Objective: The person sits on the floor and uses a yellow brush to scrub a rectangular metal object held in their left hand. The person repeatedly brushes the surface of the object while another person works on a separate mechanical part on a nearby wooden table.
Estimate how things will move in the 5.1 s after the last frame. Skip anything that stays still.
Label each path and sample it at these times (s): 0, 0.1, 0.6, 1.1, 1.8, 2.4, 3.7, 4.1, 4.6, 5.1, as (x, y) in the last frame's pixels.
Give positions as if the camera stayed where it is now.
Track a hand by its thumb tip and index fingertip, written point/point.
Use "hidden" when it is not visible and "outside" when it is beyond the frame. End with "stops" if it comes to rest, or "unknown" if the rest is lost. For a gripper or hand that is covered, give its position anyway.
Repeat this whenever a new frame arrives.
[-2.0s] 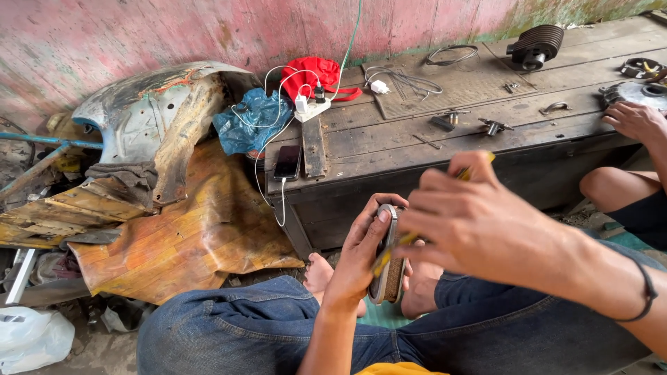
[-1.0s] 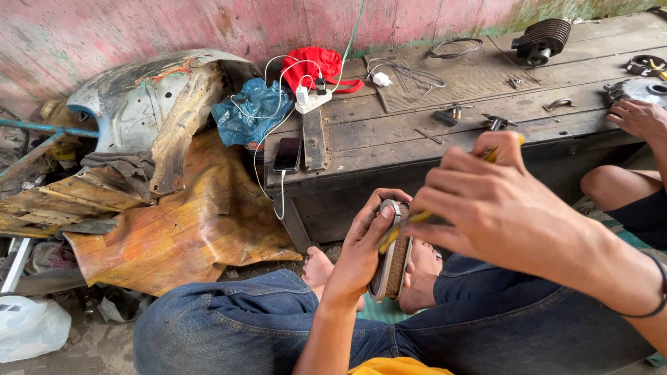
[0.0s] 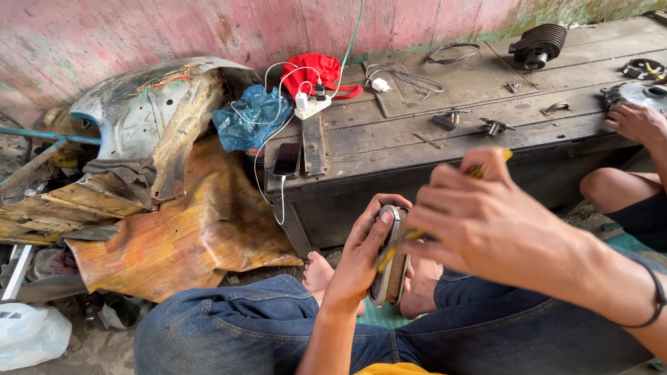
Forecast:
yellow brush: (441, 211) (435, 215) (436, 217) (444, 200) (435, 215) (443, 200) (427, 232) (427, 225) (428, 229) (443, 199)
right hand: (399, 247)/(424, 230) (395, 246)/(418, 233) (396, 255)/(420, 237) (398, 245)/(424, 225) (394, 257)/(420, 238) (398, 250)/(411, 229) (391, 269)/(418, 248) (394, 263)/(415, 244) (391, 267)/(422, 247) (396, 245)/(423, 232)

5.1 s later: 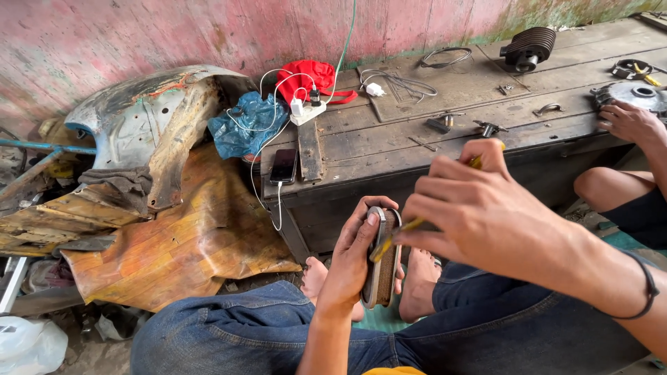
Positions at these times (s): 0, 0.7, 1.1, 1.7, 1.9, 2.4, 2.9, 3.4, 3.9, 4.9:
yellow brush: (435, 203) (415, 239) (421, 218) (432, 210) (419, 238) (432, 225) (432, 212) (435, 200) (428, 209) (419, 236)
right hand: (389, 250)/(416, 236) (384, 265)/(410, 248) (389, 256)/(408, 233) (393, 249)/(421, 235) (389, 272)/(415, 251) (397, 269)/(416, 244) (399, 262)/(409, 231) (396, 260)/(414, 229) (397, 255)/(410, 231) (391, 270)/(406, 251)

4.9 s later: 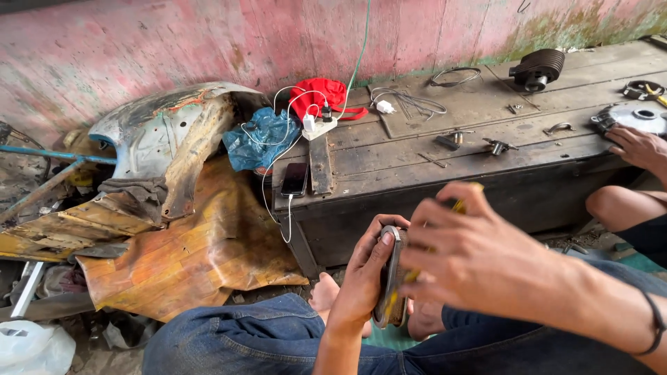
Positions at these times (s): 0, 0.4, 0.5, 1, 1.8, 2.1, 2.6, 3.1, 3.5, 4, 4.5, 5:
yellow brush: (430, 251) (442, 223) (428, 251) (446, 214) (427, 258) (423, 262) (448, 218) (432, 241) (455, 218) (437, 246) (431, 265) (454, 221)
right hand: (402, 283)/(416, 265) (404, 270)/(428, 247) (400, 290)/(421, 264) (410, 257)/(434, 236) (404, 280)/(427, 266) (400, 283)/(426, 269) (406, 262)/(434, 247) (409, 268)/(412, 262) (413, 267)/(426, 256) (415, 274)/(416, 274) (398, 296)/(421, 280) (418, 267)/(429, 253)

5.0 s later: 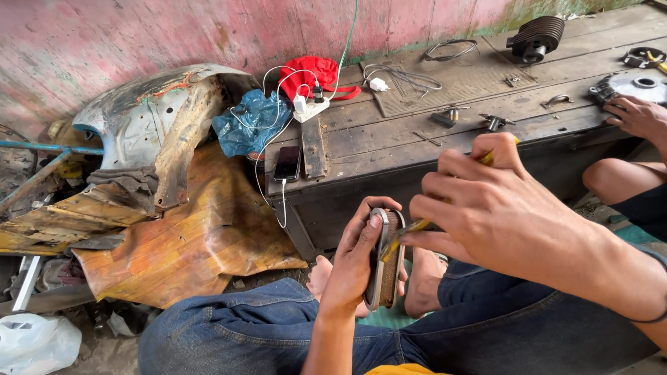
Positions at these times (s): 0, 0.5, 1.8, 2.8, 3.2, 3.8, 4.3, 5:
yellow brush: (447, 201) (430, 226) (437, 220) (447, 202) (452, 190) (444, 215) (430, 240) (433, 236)
right hand: (411, 249)/(421, 235) (413, 255)/(414, 247) (398, 259)/(425, 241) (405, 247)/(428, 224) (410, 229)/(429, 226) (404, 263)/(429, 238) (399, 284)/(419, 258) (402, 270)/(420, 248)

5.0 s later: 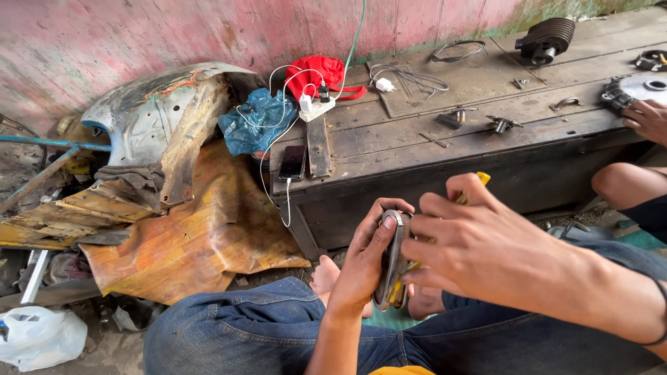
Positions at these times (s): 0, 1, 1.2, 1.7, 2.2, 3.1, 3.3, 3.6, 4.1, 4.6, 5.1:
yellow brush: (437, 239) (432, 241) (447, 217) (439, 233) (443, 220) (452, 209) (435, 241) (436, 236) (451, 207) (428, 246) (454, 203)
right hand: (405, 272)/(423, 251) (404, 279)/(421, 256) (407, 266)/(433, 246) (417, 269)/(419, 260) (405, 266)/(426, 245) (407, 251)/(434, 231) (408, 272)/(421, 257) (408, 271)/(422, 253) (407, 256)/(435, 233) (399, 279)/(423, 259) (408, 251)/(432, 228)

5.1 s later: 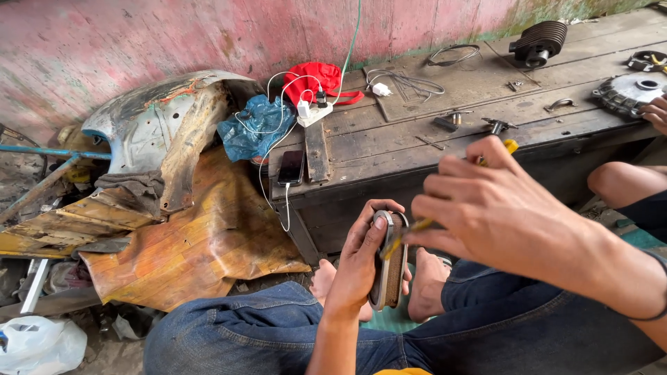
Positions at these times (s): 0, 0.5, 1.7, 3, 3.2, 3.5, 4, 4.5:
yellow brush: (447, 203) (427, 243) (439, 213) (440, 207) (428, 232) (430, 232) (449, 196) (425, 237)
right hand: (403, 251)/(427, 228) (401, 274)/(416, 264) (395, 259)/(426, 233) (394, 249)/(428, 227) (394, 268)/(421, 244) (392, 269)/(424, 245) (399, 250)/(427, 229) (391, 274)/(419, 250)

